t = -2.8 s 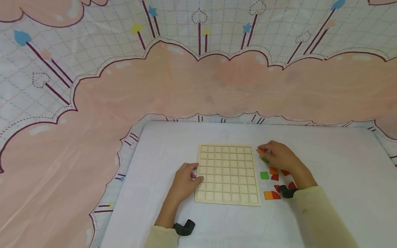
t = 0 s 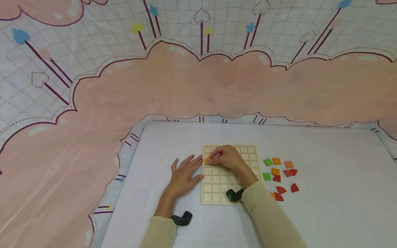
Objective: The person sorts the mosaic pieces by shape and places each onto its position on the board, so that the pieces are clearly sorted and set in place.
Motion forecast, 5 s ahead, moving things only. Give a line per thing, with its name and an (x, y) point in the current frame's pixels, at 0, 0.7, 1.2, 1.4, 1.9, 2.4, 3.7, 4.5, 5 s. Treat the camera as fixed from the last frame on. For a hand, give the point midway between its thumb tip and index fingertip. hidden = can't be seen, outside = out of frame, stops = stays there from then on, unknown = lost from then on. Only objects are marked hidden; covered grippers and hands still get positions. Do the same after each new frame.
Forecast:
right hand: (205, 160) (204, 162) (205, 162) (205, 162) (205, 161) (230, 155) (263, 160) stops

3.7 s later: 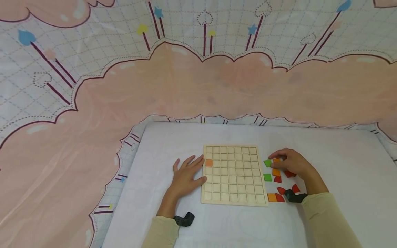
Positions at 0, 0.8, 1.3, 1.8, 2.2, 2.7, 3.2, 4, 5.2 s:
green square tile: (268, 163) (268, 163) (269, 164) (269, 164) (270, 164) (265, 157) (243, 157) (221, 159) (216, 163)
right hand: (264, 161) (265, 163) (265, 163) (265, 163) (268, 163) (263, 156) (241, 155) (219, 158) (213, 161)

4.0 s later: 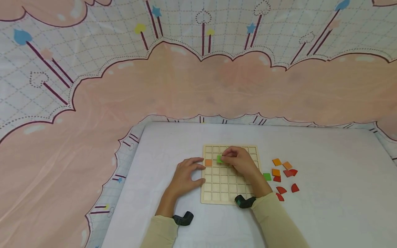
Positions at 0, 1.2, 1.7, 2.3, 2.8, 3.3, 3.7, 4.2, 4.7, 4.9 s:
right hand: (218, 157) (213, 161) (213, 161) (213, 161) (214, 162) (236, 159) (259, 160) (271, 170) (273, 173) (272, 174)

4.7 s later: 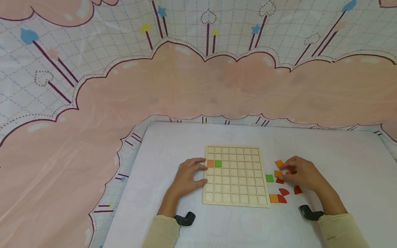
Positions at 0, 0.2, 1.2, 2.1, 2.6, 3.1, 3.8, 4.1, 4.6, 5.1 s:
orange square tile: (279, 174) (279, 173) (272, 169) (252, 166) (238, 162) (227, 162) stops
right hand: (275, 174) (274, 175) (267, 171) (250, 164) (235, 161) (224, 160) (223, 162) stops

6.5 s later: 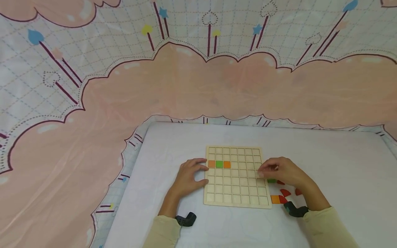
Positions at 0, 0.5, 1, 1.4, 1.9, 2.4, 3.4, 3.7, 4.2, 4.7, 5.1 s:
orange square tile: (275, 199) (275, 199) (275, 199) (273, 191) (273, 185) (274, 183) (263, 168) (252, 166) (244, 165) (237, 162) (235, 163)
right hand: (255, 173) (268, 184) (270, 193) (270, 186) (269, 185) (271, 184) (258, 168) (248, 166) (239, 164) (234, 159) (232, 159)

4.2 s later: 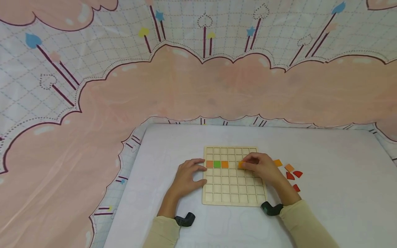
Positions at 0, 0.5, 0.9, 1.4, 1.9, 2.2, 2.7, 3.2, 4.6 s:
orange square tile: (241, 165) (234, 162) stops
right hand: (237, 164) (232, 159) (229, 159) (229, 161) (229, 162) (229, 163) (229, 163) (233, 161) (286, 166)

